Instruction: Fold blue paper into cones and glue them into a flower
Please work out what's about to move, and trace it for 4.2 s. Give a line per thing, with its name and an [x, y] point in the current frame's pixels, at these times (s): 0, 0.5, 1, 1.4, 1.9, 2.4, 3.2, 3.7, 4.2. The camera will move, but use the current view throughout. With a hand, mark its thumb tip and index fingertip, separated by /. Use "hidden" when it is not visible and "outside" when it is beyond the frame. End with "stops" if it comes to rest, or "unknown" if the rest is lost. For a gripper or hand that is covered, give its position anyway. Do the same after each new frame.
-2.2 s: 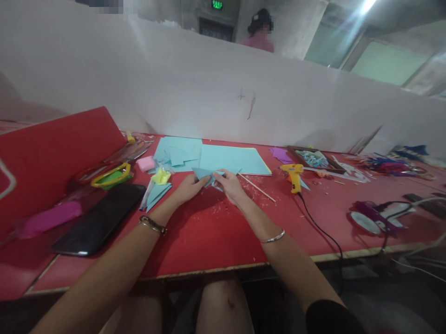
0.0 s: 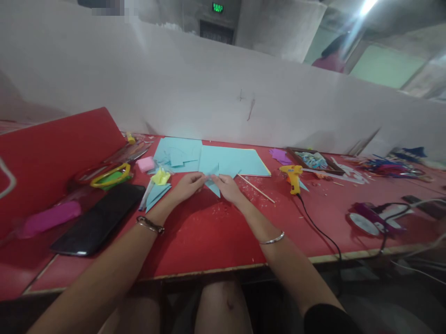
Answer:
left hand: [209, 177]/[202, 188] [209, 175]/[199, 191] [210, 178]/[203, 187] [205, 172]/[199, 189] [198, 174]/[196, 186] [199, 176]/[197, 190] [209, 179]/[200, 192] stops
right hand: [211, 175]/[218, 186] [209, 174]/[211, 188] [212, 175]/[212, 179] [214, 175]/[215, 159] [206, 184]/[203, 174] [207, 181]/[205, 178] [213, 176]/[215, 172] [211, 176]/[215, 187] [211, 175]/[211, 189]

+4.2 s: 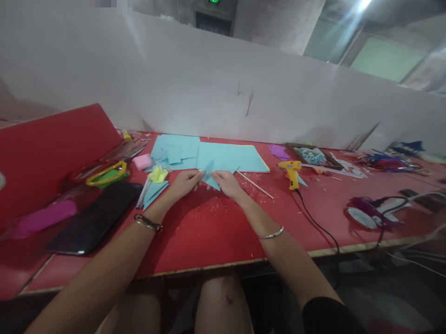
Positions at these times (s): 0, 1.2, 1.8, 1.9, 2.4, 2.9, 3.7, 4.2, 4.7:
small folded blue paper cone: [210, 177] [211, 175] [208, 174] [208, 174] [211, 173] [209, 170] [202, 175] [202, 176] [198, 172]
left hand: [205, 173]/[198, 186] [206, 174]/[204, 188] [212, 181]/[206, 192] [214, 183]/[205, 192] [210, 176]/[203, 187] [208, 176]/[202, 182] [208, 176]/[201, 183] [200, 167]/[193, 181] [198, 166]/[193, 175]
right hand: [209, 172]/[209, 186] [211, 171]/[213, 176] [210, 173]/[215, 172] [210, 172]/[215, 172] [211, 170]/[215, 165] [208, 174]/[210, 169] [201, 186]/[204, 191] [202, 174]/[204, 188] [216, 172]/[214, 181]

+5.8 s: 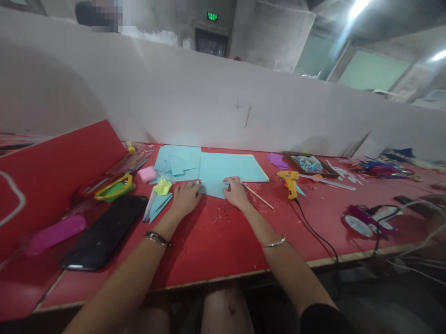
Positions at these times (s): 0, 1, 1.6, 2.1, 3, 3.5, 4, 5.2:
small folded blue paper cone: [191, 188] [182, 194] stops
blue paper sheet: [217, 186] [217, 193] [232, 229] [227, 227] stops
left hand: [198, 192]/[203, 186] [185, 196]/[188, 187] [216, 241]/[220, 214] [216, 241]/[219, 215] [218, 237]/[220, 214] [222, 248]/[220, 214] [222, 250]/[218, 213] [221, 253]/[216, 221]
right hand: [224, 189]/[221, 181] [238, 204]/[220, 200] [251, 244]/[239, 241] [241, 239]/[238, 246] [226, 229]/[237, 234] [221, 227]/[224, 227] [220, 223]/[226, 225] [219, 220]/[225, 222]

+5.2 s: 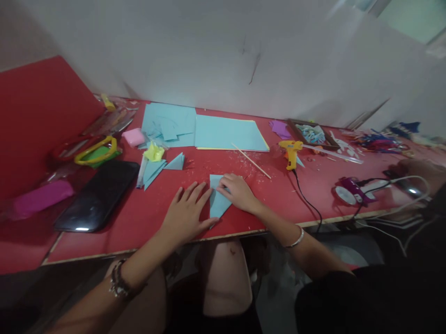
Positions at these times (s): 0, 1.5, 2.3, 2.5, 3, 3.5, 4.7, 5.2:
blue paper sheet: [220, 195] [224, 193] [224, 194] [224, 194] [224, 192] [214, 210] [201, 197] [202, 198]
right hand: [215, 189]/[221, 190] [224, 237]/[212, 225] [247, 200]/[239, 195] [252, 193]/[245, 186] [233, 212]/[229, 196] [233, 231]/[224, 209] [240, 245]/[237, 239] [238, 244]/[234, 245]

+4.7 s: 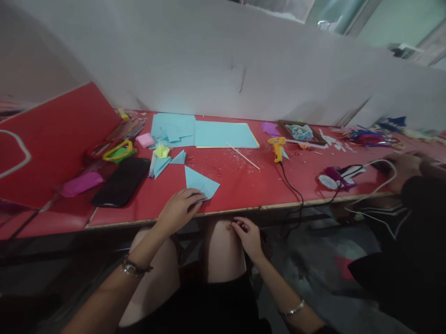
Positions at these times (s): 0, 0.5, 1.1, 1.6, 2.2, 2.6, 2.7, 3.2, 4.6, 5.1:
blue paper sheet: [199, 184] [200, 185] [199, 184] [201, 188] [199, 195] [200, 190] [201, 190] [201, 191] [206, 169] [207, 166]
left hand: [201, 202]/[207, 198] [200, 203]/[206, 198] [199, 202]/[205, 199] [190, 204]/[195, 204] [185, 207]/[196, 200] [189, 200]/[190, 200] [188, 200]/[190, 199] [188, 201]/[190, 200] [192, 177]/[197, 180] [197, 175]/[199, 177]
right hand: [233, 224]/[231, 221] [231, 222]/[228, 224] [242, 191]/[237, 192] [212, 214]/[204, 191] [205, 209]/[200, 200] [204, 199]/[205, 198] [205, 199]/[205, 198] [206, 201]/[205, 200] [213, 179]/[210, 179] [212, 174]/[207, 174]

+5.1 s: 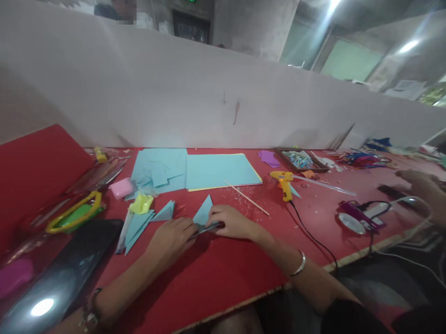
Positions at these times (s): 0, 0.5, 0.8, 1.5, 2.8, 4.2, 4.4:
blue paper sheet: [205, 217] [204, 227] [203, 221] [202, 220] [199, 220] stops
left hand: [192, 235]/[196, 235] [190, 246]/[200, 241] [194, 235]/[196, 238] [193, 231]/[184, 236] [155, 252]/[185, 240] [155, 258]/[181, 240] [163, 251]/[180, 243]
right hand: [213, 231]/[206, 232] [215, 236]/[208, 236] [209, 233]/[208, 234] [206, 228]/[209, 223] [208, 227]/[194, 227] [206, 235]/[196, 217] [209, 230]/[200, 217]

